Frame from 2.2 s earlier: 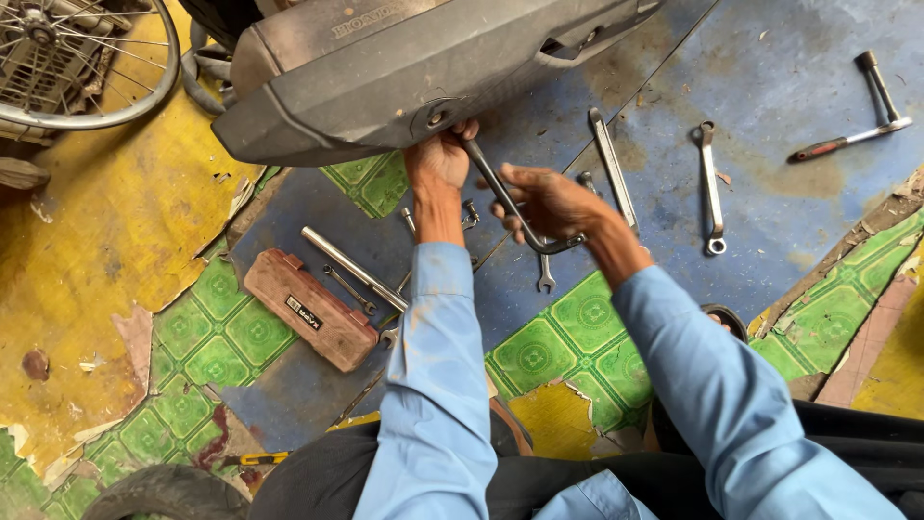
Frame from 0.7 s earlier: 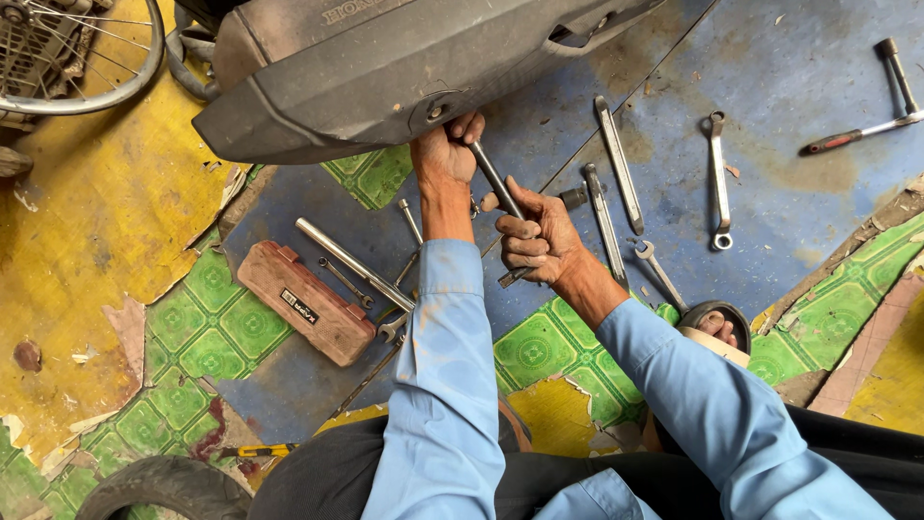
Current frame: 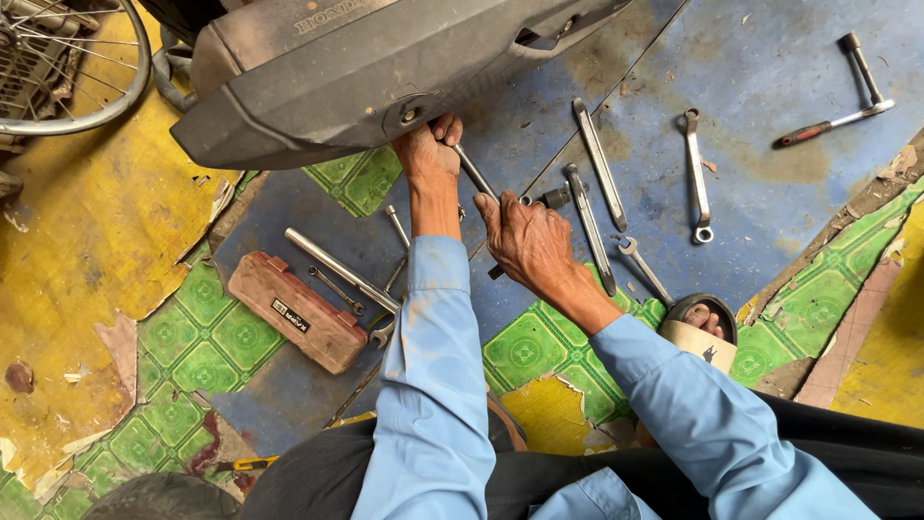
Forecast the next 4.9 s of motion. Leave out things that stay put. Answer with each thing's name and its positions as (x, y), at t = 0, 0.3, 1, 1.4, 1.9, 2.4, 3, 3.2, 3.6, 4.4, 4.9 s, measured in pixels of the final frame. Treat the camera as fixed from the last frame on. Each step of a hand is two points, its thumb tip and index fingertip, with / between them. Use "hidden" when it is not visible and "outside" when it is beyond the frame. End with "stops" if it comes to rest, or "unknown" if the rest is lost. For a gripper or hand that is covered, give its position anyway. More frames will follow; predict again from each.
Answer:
L-shaped metal socket wrench: (487, 192) (478, 193) (498, 189) (500, 180) (495, 171) (496, 186) (491, 173) (492, 178) (492, 180) (507, 190) (502, 189)
left hand: (416, 89)/(416, 106) (413, 90)/(413, 107) (431, 83)/(434, 101) (432, 76)/(437, 89) (434, 79)/(437, 93) (427, 85)/(431, 96) (424, 87)/(431, 101) (422, 85)/(428, 102) (422, 87)/(428, 101) (430, 101)/(449, 114) (441, 94)/(451, 118)
right hand: (483, 203)/(509, 217) (492, 194)/(489, 246) (511, 166)/(495, 210) (514, 167)/(514, 130) (491, 182)/(500, 172) (506, 163)/(479, 187) (492, 168)/(499, 184) (491, 182)/(508, 190) (491, 185)/(509, 213) (513, 172)/(517, 206) (522, 145)/(501, 183)

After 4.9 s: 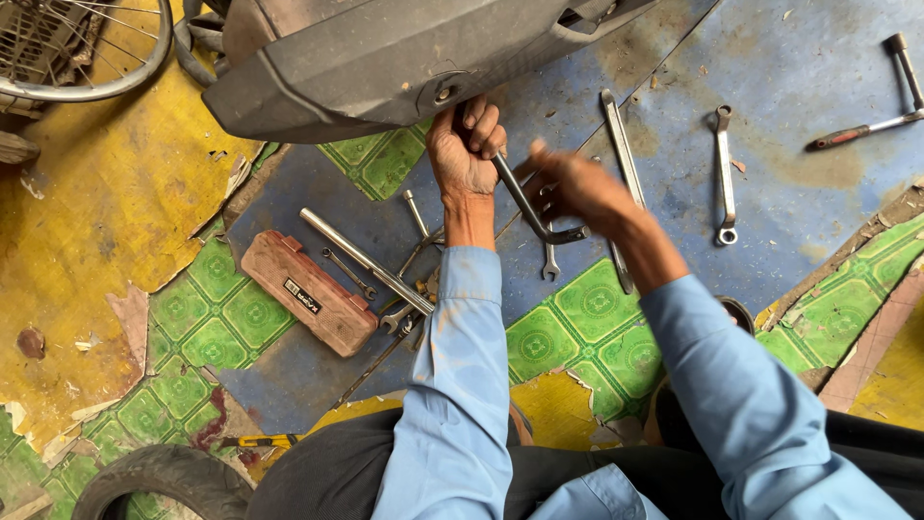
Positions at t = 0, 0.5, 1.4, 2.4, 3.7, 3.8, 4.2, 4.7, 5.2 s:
L-shaped metal socket wrench: (514, 188) (511, 171) (508, 172) (500, 165) (509, 175) (509, 176) (507, 180) (503, 174) (498, 161)
left hand: (449, 86)/(460, 111) (450, 76)/(465, 101) (438, 84)/(466, 83) (468, 88)/(473, 90) (449, 109)/(490, 103) (453, 109)/(499, 104) (462, 114)/(481, 112) (473, 113)/(481, 113) (483, 103)/(469, 103)
right hand: (536, 141)/(513, 181) (514, 184)/(525, 160) (518, 155)/(506, 179) (491, 172)/(501, 188) (514, 150)/(505, 171) (515, 151)/(506, 172) (514, 148)/(494, 179) (489, 185)/(500, 184) (497, 165)/(503, 170)

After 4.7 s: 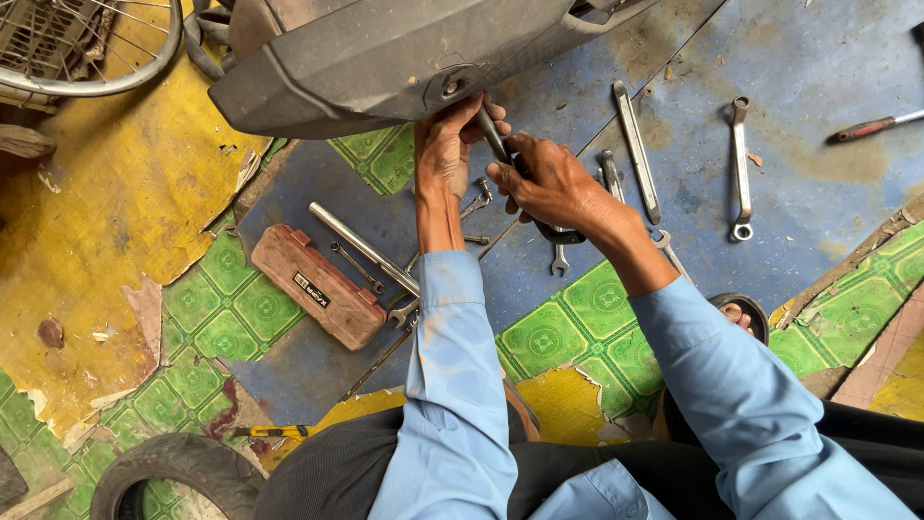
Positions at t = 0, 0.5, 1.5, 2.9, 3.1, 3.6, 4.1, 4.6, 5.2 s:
L-shaped metal socket wrench: (505, 159) (501, 147) (506, 172) (507, 166) (507, 168) (497, 160) (500, 165) (495, 166) (507, 182)
left hand: (476, 96)/(484, 96) (486, 85)/(472, 86) (464, 92)/(474, 90) (447, 98)/(477, 91) (452, 99)/(479, 100) (461, 100)/(475, 99) (471, 91)/(478, 100) (438, 88)/(460, 87) (448, 82)/(450, 106)
right hand: (490, 169)/(502, 170) (500, 150)/(506, 156) (497, 145)/(489, 167) (517, 148)/(504, 160) (516, 147)/(502, 158) (492, 171)/(501, 154) (496, 172)/(504, 159) (506, 162)/(482, 178) (512, 158)/(498, 178)

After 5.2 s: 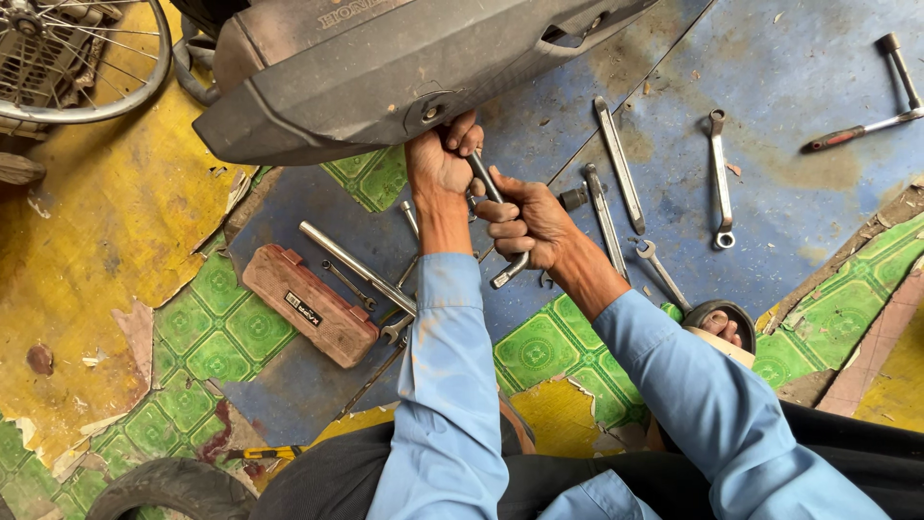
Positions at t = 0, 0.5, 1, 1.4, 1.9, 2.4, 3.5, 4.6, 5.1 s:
L-shaped metal socket wrench: (492, 191) (493, 172) (490, 175) (497, 182) (498, 191) (490, 190) (497, 183) (501, 183) (491, 181)
left hand: (430, 95)/(433, 118) (444, 92)/(438, 112) (442, 96)/(446, 108) (439, 111)/(461, 101) (442, 113)/(459, 103) (455, 109)/(455, 108) (443, 112)/(463, 106) (450, 103)/(453, 102) (452, 104)/(451, 106)
right hand: (496, 167)/(482, 187) (489, 184)/(502, 176) (491, 193)/(501, 185) (482, 188)/(495, 199) (523, 266)/(557, 257) (523, 242)/(537, 239) (508, 163)/(479, 188) (522, 191)/(510, 227) (469, 218)/(496, 168)

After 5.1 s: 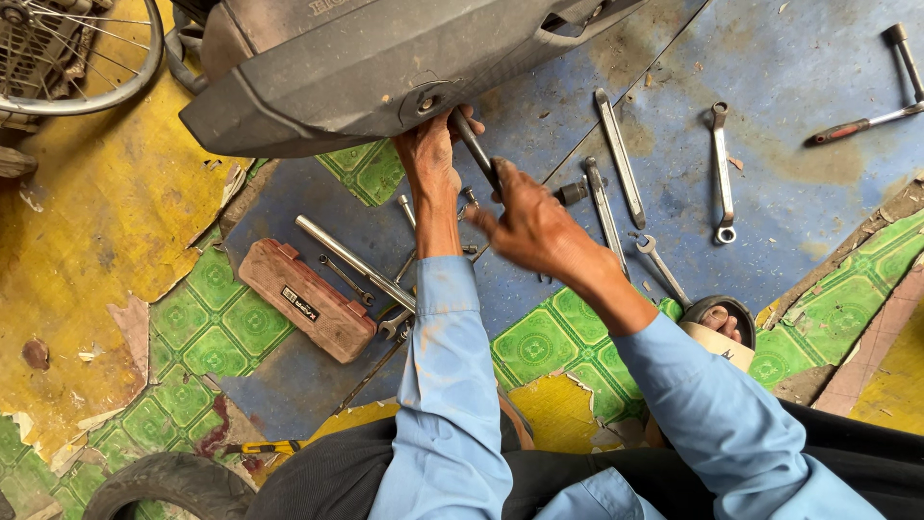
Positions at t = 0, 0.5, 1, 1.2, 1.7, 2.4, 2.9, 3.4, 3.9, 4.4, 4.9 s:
L-shaped metal socket wrench: (489, 172) (490, 177) (498, 181) (496, 172) (494, 175) (490, 178) (489, 158) (481, 153) (480, 153) (476, 158) (486, 175)
left hand: (450, 91)/(449, 93) (451, 93)/(451, 96) (431, 89)/(445, 97) (433, 82)/(441, 97) (438, 84)/(442, 102) (427, 78)/(435, 89) (403, 87)/(415, 82) (362, 198)/(336, 213) (368, 127)/(357, 127) (383, 68)/(385, 71) (424, 85)/(427, 81)
right hand: (466, 210)/(494, 158) (493, 217)/(495, 149) (500, 203)/(494, 168) (506, 194)/(514, 168) (492, 184)/(502, 198) (492, 178)/(488, 198) (491, 171)/(506, 199) (482, 162)/(496, 191) (479, 154)/(478, 176) (476, 160)/(488, 186) (494, 188)/(500, 209)

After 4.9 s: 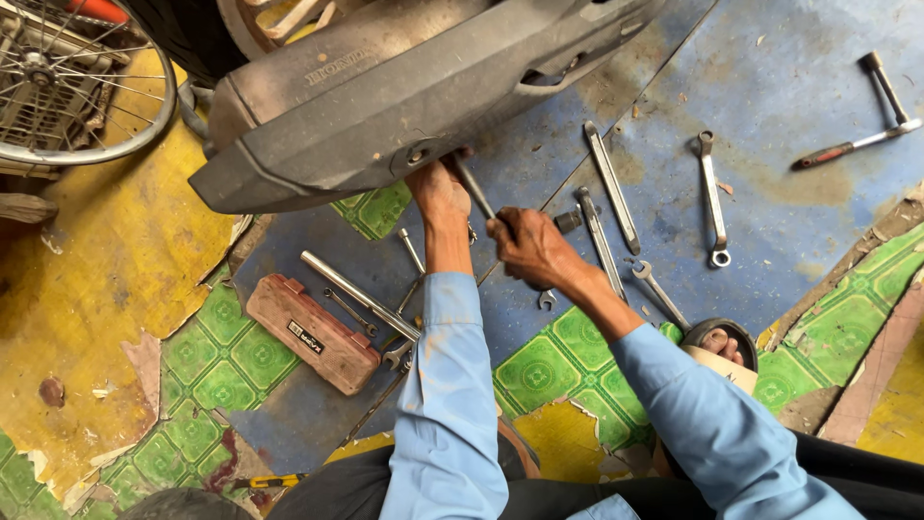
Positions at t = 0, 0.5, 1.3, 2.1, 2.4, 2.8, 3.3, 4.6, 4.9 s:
L-shaped metal socket wrench: (485, 208) (579, 162) (597, 140) (590, 141) (589, 136) (590, 146) (618, 150) (616, 166) (612, 165)
left hand: (425, 127)/(428, 124) (523, 100)/(532, 89) (544, 69)/(544, 53) (544, 63)/(528, 54) (543, 60)/(559, 51) (553, 82)/(569, 77) (573, 83)/(584, 76) (554, 82)/(573, 69) (546, 53)/(565, 49)
right hand: (492, 221)/(499, 239) (588, 175)/(591, 186) (593, 142)/(596, 139) (585, 142)/(579, 150) (583, 129)/(580, 147) (593, 121)/(572, 151) (613, 174)/(635, 144) (697, 173)/(647, 194) (686, 177)/(645, 195)

